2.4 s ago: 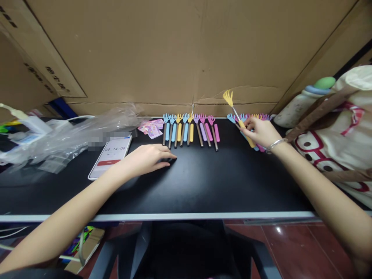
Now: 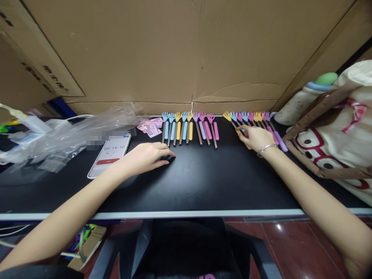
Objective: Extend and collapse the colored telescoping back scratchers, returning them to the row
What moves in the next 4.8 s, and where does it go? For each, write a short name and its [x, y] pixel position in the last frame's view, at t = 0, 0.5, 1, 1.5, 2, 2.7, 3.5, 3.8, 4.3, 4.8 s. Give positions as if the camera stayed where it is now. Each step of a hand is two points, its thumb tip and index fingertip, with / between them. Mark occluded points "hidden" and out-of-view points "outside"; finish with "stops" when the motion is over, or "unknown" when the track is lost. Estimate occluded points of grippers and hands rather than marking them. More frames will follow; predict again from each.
pink scratcher claw with metal shaft: [213, 132] [213, 132] [221, 134] [225, 137] [228, 133] [196, 158] [193, 161] [188, 160] [181, 161] [174, 166]
pink handle sleeve: [216, 131] [216, 131] [227, 136] [230, 140] [236, 136] [217, 152] [217, 155] [225, 149] stops
left hand: [168, 161]/[173, 157] [168, 160]/[173, 156] [167, 161]/[173, 156] [167, 159]/[173, 156] [168, 160]/[173, 157] [171, 159]/[172, 157] [172, 166]/[175, 164] [165, 165]/[162, 165] [168, 161]/[171, 159] [169, 166]/[171, 162]
right hand: [238, 133]/[237, 130] [219, 140]/[213, 131] [223, 139]/[226, 140] [228, 143]/[227, 136] [234, 139]/[231, 132] [215, 158]/[212, 152] [216, 158]/[209, 155] [224, 153]/[216, 149] [223, 149]/[218, 145] [224, 151]/[220, 147]

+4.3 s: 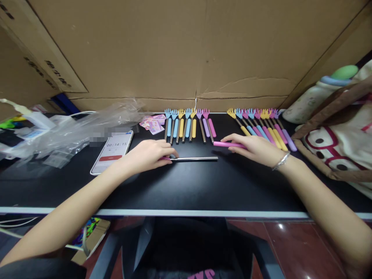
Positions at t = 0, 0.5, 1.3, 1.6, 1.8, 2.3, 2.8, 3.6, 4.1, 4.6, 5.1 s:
pink scratcher claw with metal shaft: [184, 159] [177, 164] [174, 158] [172, 154] [171, 150] [171, 150] [172, 148] [171, 151] stops
pink handle sleeve: [230, 145] [231, 147] [232, 148] [232, 147] [232, 145] [234, 144] [237, 145] [231, 149] [226, 154] stops
left hand: [171, 159]/[174, 157] [172, 164]/[174, 160] [169, 159]/[173, 157] [170, 155]/[170, 154] [167, 152]/[169, 149] [167, 151]/[169, 149] [168, 149]/[169, 148] [170, 152]/[171, 149] stops
right hand: [228, 148]/[222, 143] [229, 150]/[224, 146] [230, 150]/[224, 147] [230, 147]/[227, 147] [232, 146]/[230, 146] [232, 147]/[231, 145] [231, 147]/[238, 147] [226, 154]/[225, 152] [224, 157]/[219, 154] stops

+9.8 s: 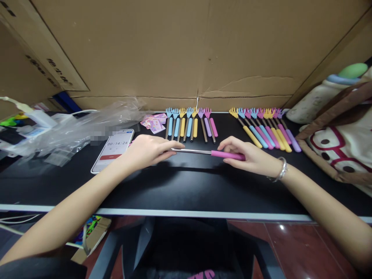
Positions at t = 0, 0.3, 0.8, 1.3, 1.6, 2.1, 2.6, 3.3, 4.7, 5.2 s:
pink handle sleeve: [228, 155] [227, 154] [228, 156] [230, 153] [230, 151] [229, 153] [226, 158] [228, 152] [230, 151] [233, 147]
left hand: [175, 151]/[179, 147] [171, 149]/[178, 147] [173, 151]/[179, 150] [174, 152]/[179, 148] [175, 151]/[179, 148] [175, 151]/[180, 148] [175, 152]/[182, 149] [176, 150]/[180, 146] [170, 150]/[172, 146] [169, 147]/[168, 145]
right hand: [223, 161]/[219, 152] [223, 158]/[221, 153] [223, 160]/[220, 155] [223, 156]/[223, 152] [223, 154]/[222, 151] [222, 157]/[222, 154] [219, 160]/[221, 158] [221, 154]/[224, 153] [227, 151]/[227, 156] [231, 151]/[231, 151]

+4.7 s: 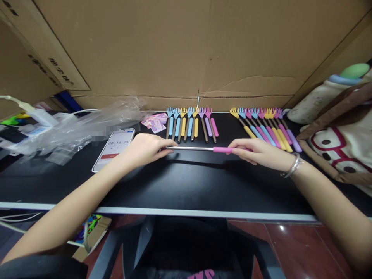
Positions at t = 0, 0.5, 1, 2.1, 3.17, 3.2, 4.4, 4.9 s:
left hand: [171, 149]/[172, 146] [169, 147]/[168, 144] [168, 143]/[169, 142] [169, 147]/[160, 147] [170, 147]/[160, 148] [170, 147]/[160, 148] [170, 148]/[159, 149] [169, 150]/[160, 155]
right hand: [228, 150]/[228, 156] [232, 150]/[231, 151] [230, 150]/[229, 155] [228, 149]/[227, 150] [232, 147]/[231, 144] [231, 148]/[231, 145] [227, 152]/[226, 152] [227, 150]/[225, 146]

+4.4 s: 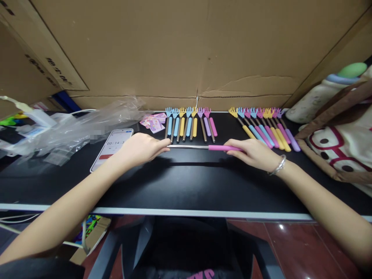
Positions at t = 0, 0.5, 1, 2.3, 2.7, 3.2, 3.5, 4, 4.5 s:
right hand: [226, 151]/[225, 152] [226, 150]/[224, 146] [225, 150]/[223, 148] [224, 152]/[225, 157] [224, 152]/[224, 152] [223, 150]/[224, 152] [225, 150]/[224, 155] [228, 143]/[234, 153] [228, 145]/[228, 152]

